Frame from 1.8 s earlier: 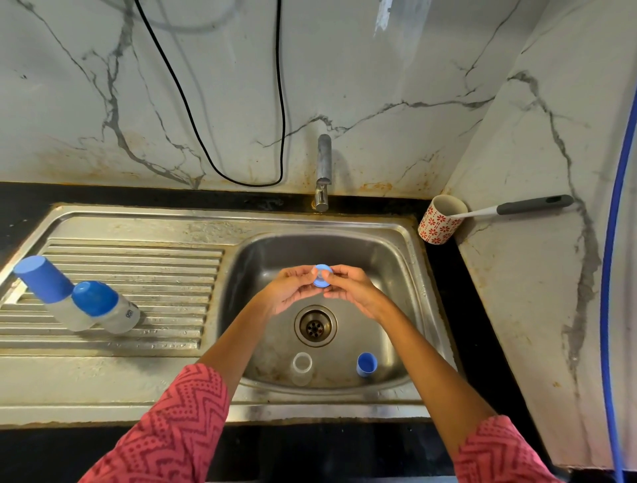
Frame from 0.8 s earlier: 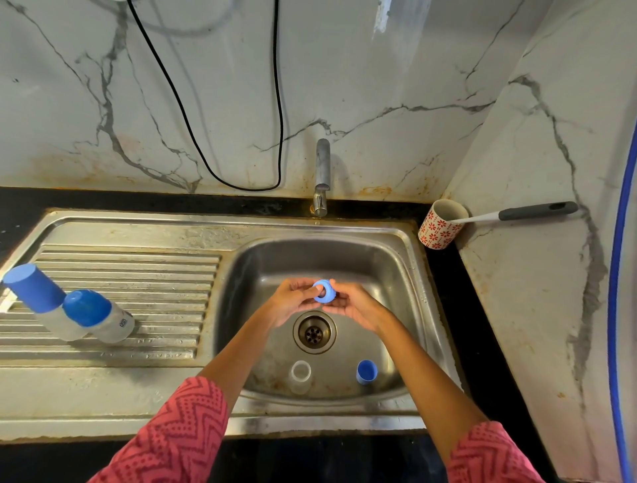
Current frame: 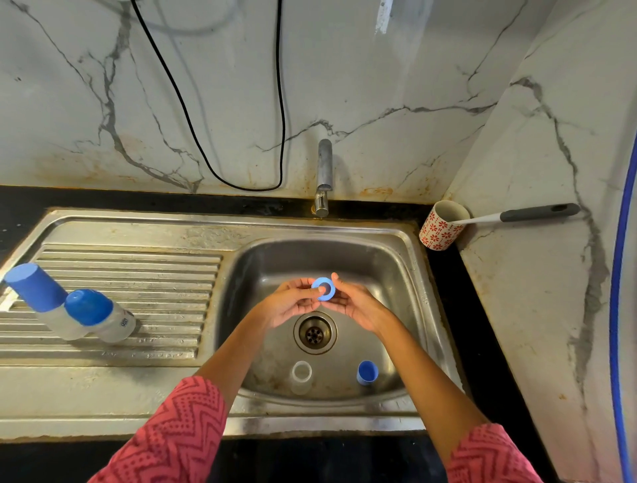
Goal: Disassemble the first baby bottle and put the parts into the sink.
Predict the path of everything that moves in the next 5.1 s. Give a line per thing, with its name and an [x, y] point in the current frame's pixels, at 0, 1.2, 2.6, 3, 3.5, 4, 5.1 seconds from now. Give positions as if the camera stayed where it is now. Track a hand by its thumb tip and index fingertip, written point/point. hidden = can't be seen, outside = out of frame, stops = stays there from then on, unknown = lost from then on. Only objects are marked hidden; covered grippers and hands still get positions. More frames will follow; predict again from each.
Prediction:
periwinkle blue bottle collar ring: [323, 289] [308, 256] [272, 234] [280, 222] [292, 230] hidden hidden
clear silicone nipple: hidden [296, 262] [276, 248] [284, 236] hidden hidden hidden
left hand: [322, 290]/[325, 285] [290, 249]/[309, 259] [268, 232]/[276, 222] [276, 226]/[276, 210] [284, 226]/[299, 231] [287, 234]/[291, 248] [274, 229]/[290, 250]
right hand: [331, 277]/[319, 283] [305, 269]/[314, 263] [278, 244]/[283, 227] [286, 231]/[292, 212] [284, 243]/[296, 236] [302, 216]/[298, 247] [275, 234]/[289, 251]

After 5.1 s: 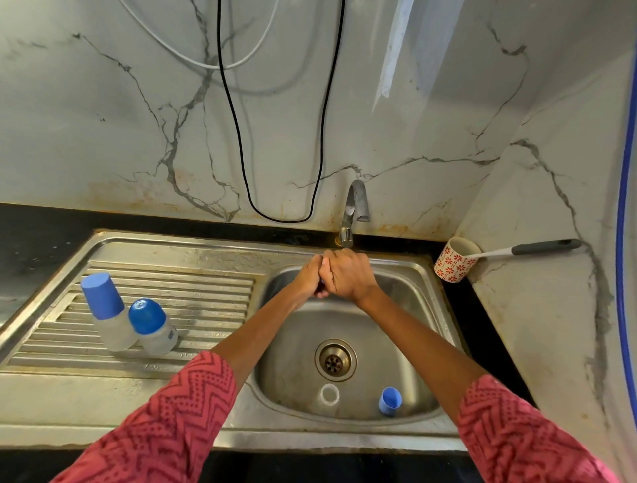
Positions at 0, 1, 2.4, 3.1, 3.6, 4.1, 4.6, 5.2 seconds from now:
periwinkle blue bottle collar ring: hidden [305, 271] [331, 311] [302, 402] stops
clear silicone nipple: hidden [322, 267] [356, 310] hidden hidden [354, 378] stops
left hand: [318, 252]/[333, 271] [297, 261]/[311, 274] [328, 303]/[333, 313] [309, 391]/[300, 386] [298, 368]/[295, 369] [308, 357]/[309, 359] [322, 313]/[322, 318] [313, 320]/[315, 325]
right hand: [323, 255]/[331, 272] [312, 270]/[315, 267] [363, 319]/[360, 306] [366, 398]/[361, 401] [366, 381]/[361, 386] [380, 349]/[374, 351] [363, 234]/[364, 230] [347, 250]/[350, 236]

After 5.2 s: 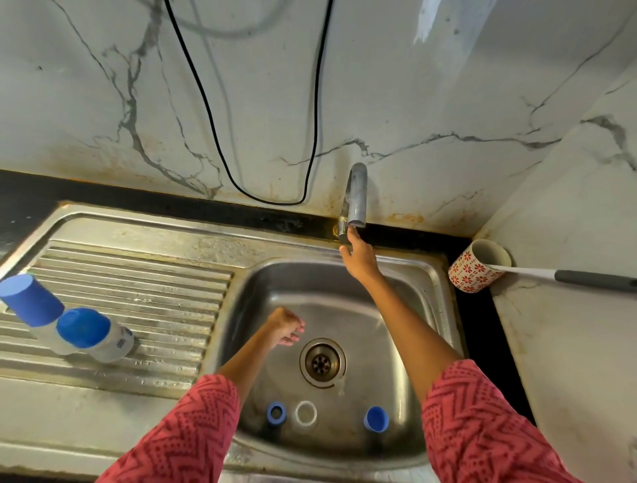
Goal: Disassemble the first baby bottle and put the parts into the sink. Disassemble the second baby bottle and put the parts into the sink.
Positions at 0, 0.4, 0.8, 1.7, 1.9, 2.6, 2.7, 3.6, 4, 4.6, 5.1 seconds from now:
small clear printed baby bottle: [112, 343] [112, 343] [116, 343] [297, 297] [324, 328] [322, 339] [303, 344] [314, 359] [287, 373] [301, 377] [317, 380]
bright blue dome cap: [83, 327] [83, 327] [83, 326] [305, 270] [341, 287] [363, 329] [374, 315] [375, 372] [369, 365] [352, 349] [334, 312]
sky blue bottle collar ring: hidden hidden hidden hidden [338, 299] [354, 328] [357, 335] [371, 370] [371, 362] hidden hidden
left hand: [297, 323]/[300, 327] [275, 318]/[277, 321] [144, 334]/[113, 342] [315, 300]/[293, 288] [348, 340]/[332, 316] [337, 361]/[319, 325] [321, 367]/[305, 331] [321, 386]/[314, 351] [290, 396]/[282, 366] [286, 362]/[278, 344] [331, 295]/[329, 305]
right hand: [343, 246]/[350, 227] [314, 291]/[316, 278] [133, 307]/[141, 289] [280, 265]/[315, 271] [328, 296]/[337, 288] [349, 330]/[357, 321] [371, 332]/[363, 304] [372, 385]/[372, 364] [371, 379]/[369, 354] [357, 342]/[355, 339] [335, 315]/[331, 311]

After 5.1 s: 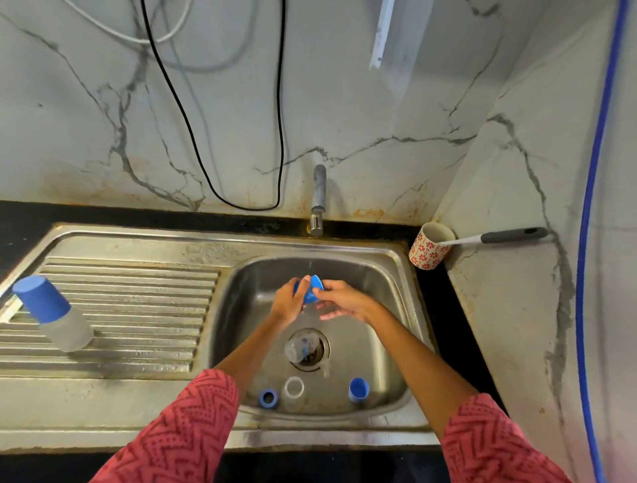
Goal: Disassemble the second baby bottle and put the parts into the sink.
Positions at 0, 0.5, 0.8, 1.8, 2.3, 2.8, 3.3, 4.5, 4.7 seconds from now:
bright blue dome cap: [310, 289] [288, 286] [292, 294] [297, 294] [296, 295] [284, 296] [277, 296] [295, 286] [287, 275]
sky blue bottle collar ring: hidden hidden hidden hidden hidden [295, 286] [287, 289] [312, 284] [304, 280]
left hand: [306, 276]/[306, 287] [282, 270]/[293, 283] [299, 265]/[305, 279] [298, 263]/[297, 269] [300, 267]/[312, 282] [282, 274]/[298, 279] [267, 278]/[279, 283] [314, 315]/[313, 308] [312, 306]/[321, 303]
right hand: [311, 292]/[308, 291] [294, 276]/[303, 277] [311, 266]/[313, 284] [317, 258]/[318, 282] [299, 267]/[313, 271] [304, 274]/[303, 276] [282, 297]/[283, 294] [314, 264]/[320, 286] [302, 260]/[311, 277]

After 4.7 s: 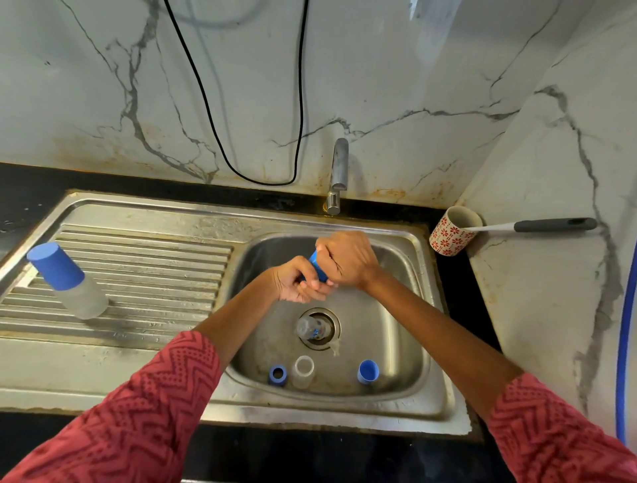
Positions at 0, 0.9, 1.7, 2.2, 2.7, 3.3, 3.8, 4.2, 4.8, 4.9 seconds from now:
bright blue dome cap: [317, 269] [310, 271] [288, 328] [305, 337] [323, 347] stops
sky blue bottle collar ring: [320, 262] [318, 267] [340, 287] [356, 304] [340, 291] [335, 292] [327, 294] [321, 292] [315, 307] [320, 320]
clear silicone nipple: hidden hidden [327, 290] [344, 302] [350, 284] [342, 287] [336, 291] [331, 293] [354, 309] [357, 321]
left hand: [328, 290]/[338, 287] [320, 290]/[314, 278] [299, 341]/[282, 323] [285, 345]/[275, 335] [333, 281]/[346, 292] [342, 288]/[340, 288] [324, 285]/[337, 305] [315, 273]/[329, 302] [326, 308]/[324, 307] [326, 322]/[325, 320]
right hand: [320, 241]/[328, 259] [328, 261]/[326, 269] [343, 282]/[337, 287] [358, 299]/[352, 301] [342, 294]/[332, 292] [342, 287]/[343, 290] [336, 285]/[332, 288] [336, 285]/[332, 285] [355, 315]/[353, 303] [359, 325]/[355, 314]

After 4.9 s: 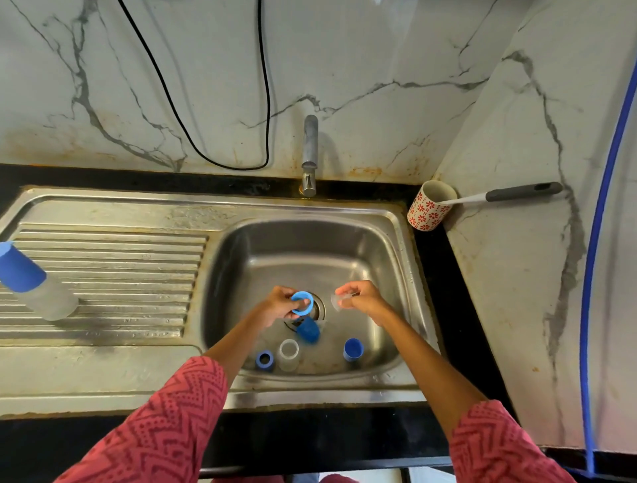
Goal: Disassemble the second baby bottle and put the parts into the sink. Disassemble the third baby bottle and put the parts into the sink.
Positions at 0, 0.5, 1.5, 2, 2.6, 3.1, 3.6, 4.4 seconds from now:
small clear printed baby bottle: [298, 312] [298, 312] [297, 303] hidden hidden [250, 327] stops
sky blue bottle collar ring: [302, 303] [324, 348] [310, 350] stops
clear silicone nipple: [339, 301] [345, 295] [354, 285] stops
tall frosted baby bottle: [49, 298] [49, 298] [49, 298] [49, 298] [49, 298] [49, 298] [54, 296] [240, 244]
tall periwinkle blue flat-top cap: [17, 267] [17, 267] [17, 267] [17, 267] [17, 267] [17, 267] [18, 267] [249, 205]
left hand: [308, 304]/[307, 303] [320, 337]/[319, 333] [298, 314]/[280, 304] [261, 333]/[261, 326] [267, 328]/[271, 316] [234, 288]/[239, 281] [55, 295]/outside [250, 245]/[227, 226]
right hand: [341, 305]/[337, 295] [361, 318]/[354, 320] [341, 309]/[339, 311] [327, 313]/[325, 317] [319, 308]/[314, 309] [272, 276]/[267, 277] [95, 267]/[100, 263] [220, 202]/[252, 199]

